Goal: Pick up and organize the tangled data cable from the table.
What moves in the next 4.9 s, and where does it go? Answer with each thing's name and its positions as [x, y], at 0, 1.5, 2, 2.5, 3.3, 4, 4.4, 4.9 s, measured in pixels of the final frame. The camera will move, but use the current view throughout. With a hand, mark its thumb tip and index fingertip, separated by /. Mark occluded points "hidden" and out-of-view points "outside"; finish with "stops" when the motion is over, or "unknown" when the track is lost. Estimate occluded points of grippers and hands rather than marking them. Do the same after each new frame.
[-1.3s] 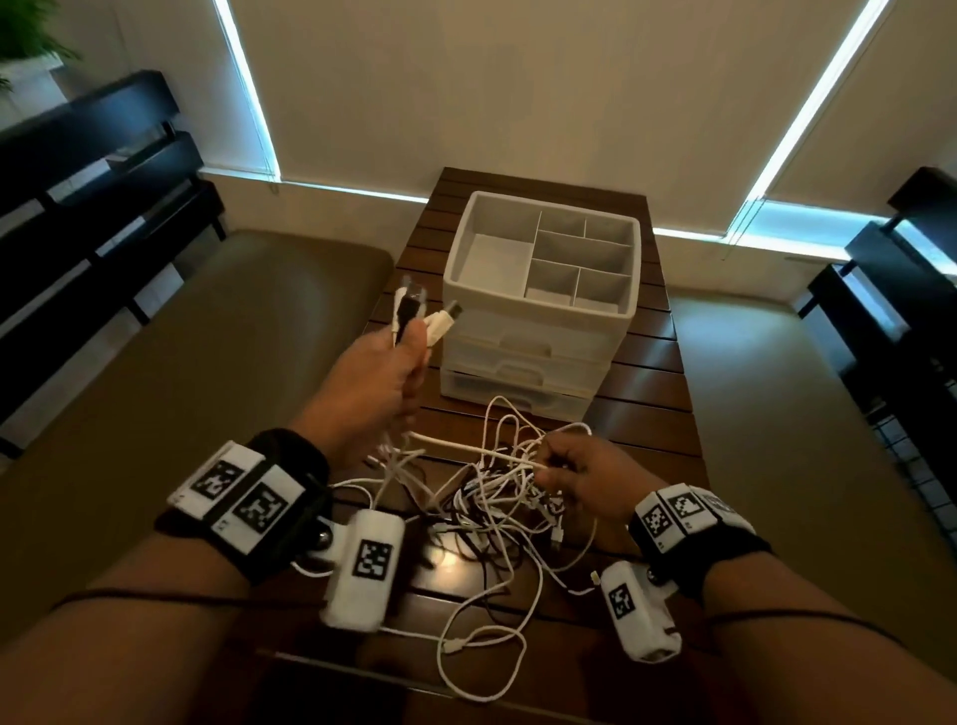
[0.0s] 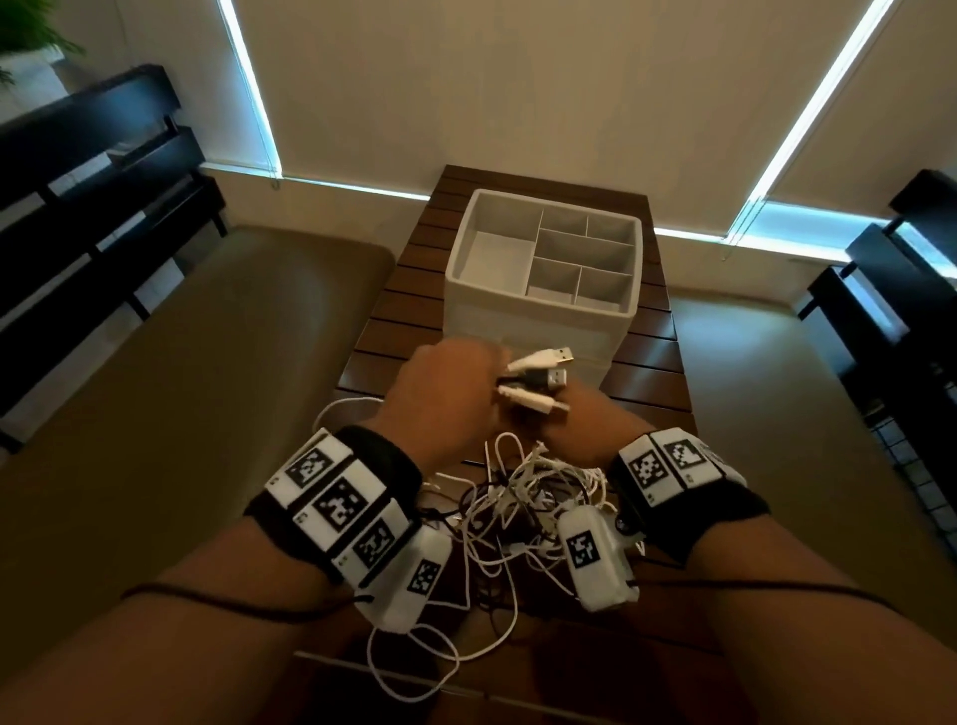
tangled bunch of white and black USB cables: [511, 493] [472, 476] [484, 477] [496, 481] [493, 475] [482, 480] [480, 479] [496, 485]
left hand: [510, 385]/[505, 370] [456, 397]/[458, 388] [351, 277]/[348, 307] [518, 394]/[505, 402] [496, 388]/[484, 402] [464, 332]/[462, 350] [392, 325]/[401, 326] [488, 405]/[494, 420]
right hand: [502, 411]/[488, 408] [501, 442]/[510, 383] [561, 384]/[577, 405] [495, 425]/[497, 413] [504, 403]/[498, 396] [525, 469]/[516, 447] [529, 446]/[531, 451] [525, 463]/[511, 444]

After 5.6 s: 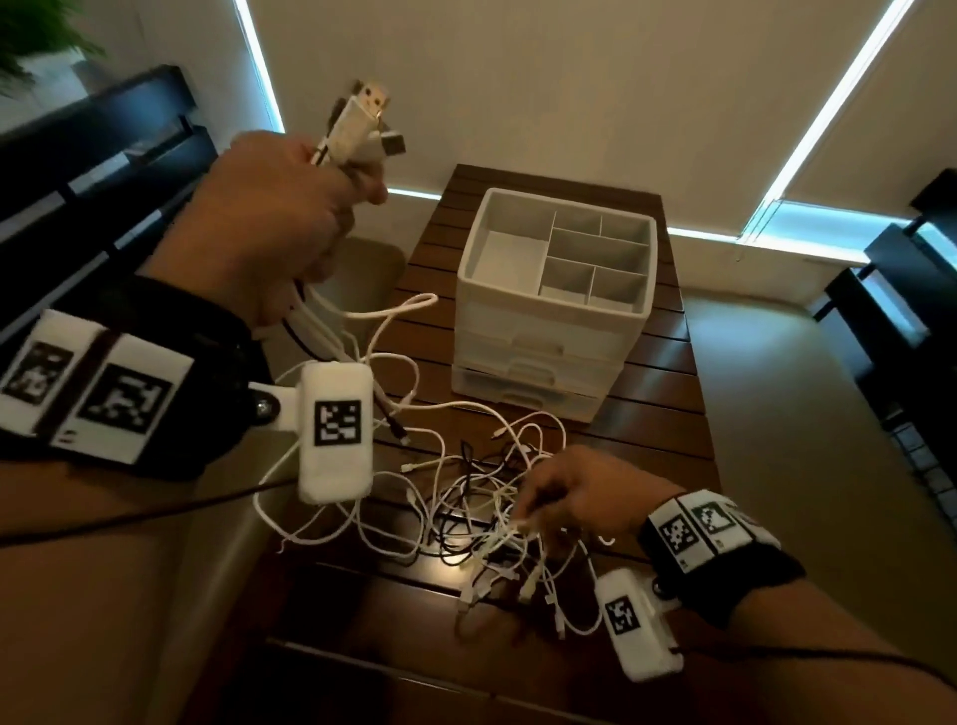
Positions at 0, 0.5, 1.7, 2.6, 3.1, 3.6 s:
tangled bunch of white and black USB cables: [456, 486] [430, 423] [486, 443] [410, 389] [417, 404] [387, 360]
left hand: [382, 172]/[384, 197] [480, 189]/[478, 235] [506, 306]/[482, 280] [387, 271]/[359, 263] [377, 257]/[362, 250] [320, 207]/[309, 210]
right hand: [532, 519]/[516, 517] [396, 439]/[407, 425] [496, 341]/[475, 339] [412, 375]/[411, 390] [428, 454]/[430, 408] [454, 488]/[461, 456]

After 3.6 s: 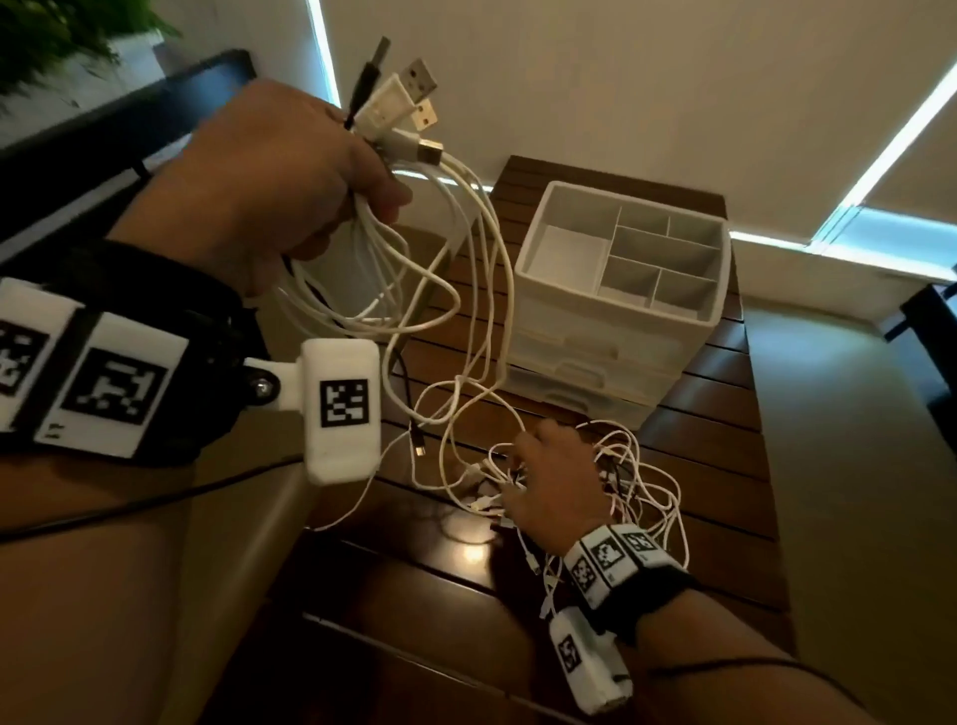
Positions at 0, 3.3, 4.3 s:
tangled bunch of white and black USB cables: [446, 351] hidden [481, 556]

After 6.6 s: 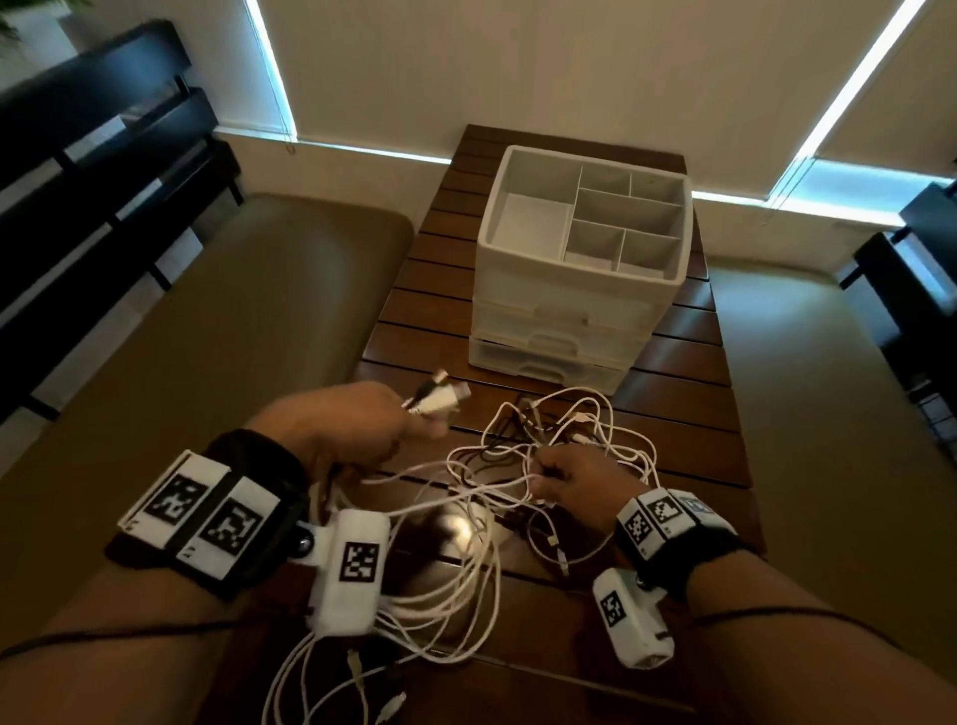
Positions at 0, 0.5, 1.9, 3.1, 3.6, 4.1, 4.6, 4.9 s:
tangled bunch of white and black USB cables: [467, 516] [485, 508] [476, 472] [384, 478] [462, 446] [476, 448] [423, 448] [415, 444]
left hand: [446, 422]/[419, 444] [496, 463]/[493, 443] [468, 409]/[467, 406] [367, 419]/[358, 411] [486, 387]/[466, 385] [504, 398]/[500, 389] [440, 350]/[443, 340] [439, 353]/[443, 343]
right hand: [527, 482]/[532, 494] [488, 455]/[499, 465] [503, 370]/[497, 372] [605, 357]/[609, 375] [561, 382]/[554, 390] [505, 372]/[498, 366] [561, 405]/[572, 408] [568, 373]/[568, 400]

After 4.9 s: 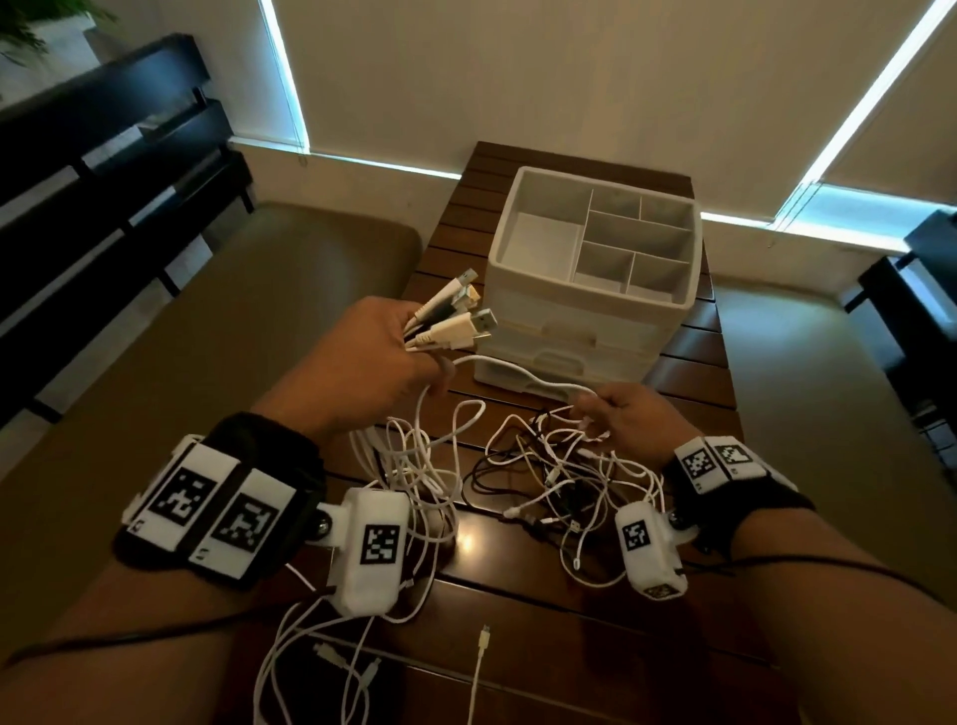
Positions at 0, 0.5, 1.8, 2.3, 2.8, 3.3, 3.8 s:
tangled bunch of white and black USB cables: [422, 463] [397, 511] [434, 526] [464, 515] [460, 503] [423, 495] [412, 494]
left hand: [449, 374]/[454, 365] [411, 413]/[408, 414] [458, 426]/[437, 450] [506, 420]/[494, 425] [441, 366]/[425, 407] [468, 378]/[464, 388] [441, 399]/[435, 407]
right hand: [576, 394]/[574, 421] [623, 544]/[622, 560] [532, 452]/[530, 459] [471, 454]/[469, 455] [488, 481]/[498, 488] [505, 426]/[511, 435] [555, 454]/[565, 463]

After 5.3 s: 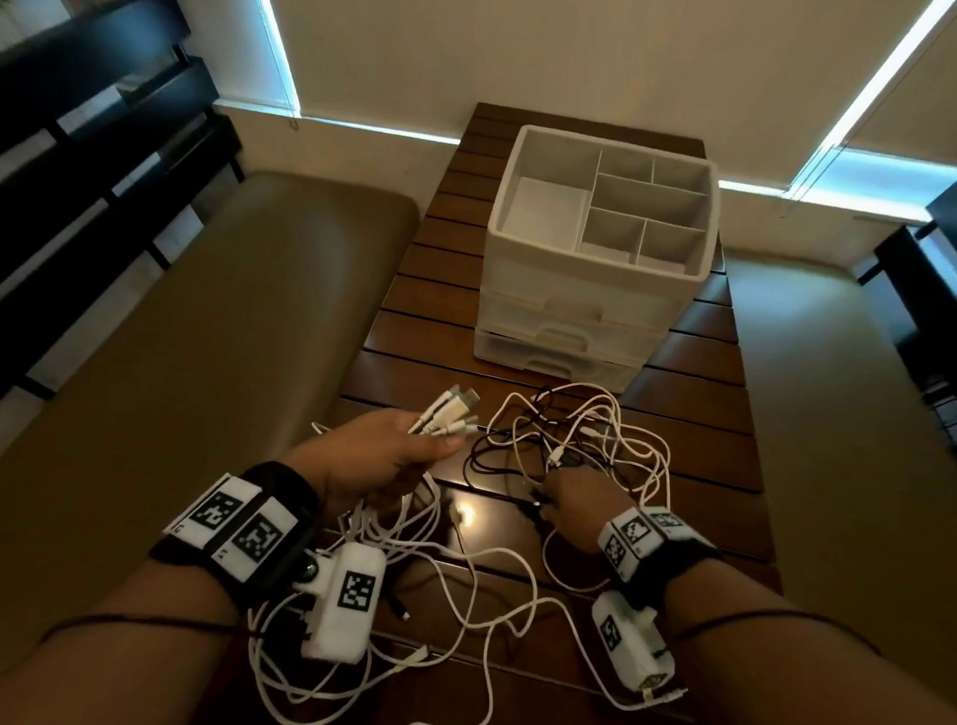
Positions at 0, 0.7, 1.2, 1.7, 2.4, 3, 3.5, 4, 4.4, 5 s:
tangled bunch of white and black USB cables: [411, 516] [487, 502] [470, 501] [453, 492] [495, 490] [450, 474] [388, 476] [375, 474] [469, 472] [490, 464]
left hand: [463, 440]/[443, 453] [518, 391]/[515, 416] [495, 388]/[503, 412] [470, 376]/[451, 386] [529, 408]/[524, 427] [480, 406]/[478, 428] [420, 391]/[432, 401] [379, 373]/[380, 383] [456, 339]/[454, 348] [500, 354]/[493, 375]
right hand: [543, 505]/[550, 505] [518, 432]/[524, 437] [481, 464]/[498, 450] [536, 463]/[543, 467] [532, 418]/[531, 411] [564, 408]/[546, 386] [620, 409]/[612, 388] [558, 424]/[563, 424] [557, 379]/[506, 360] [539, 379]/[539, 384]

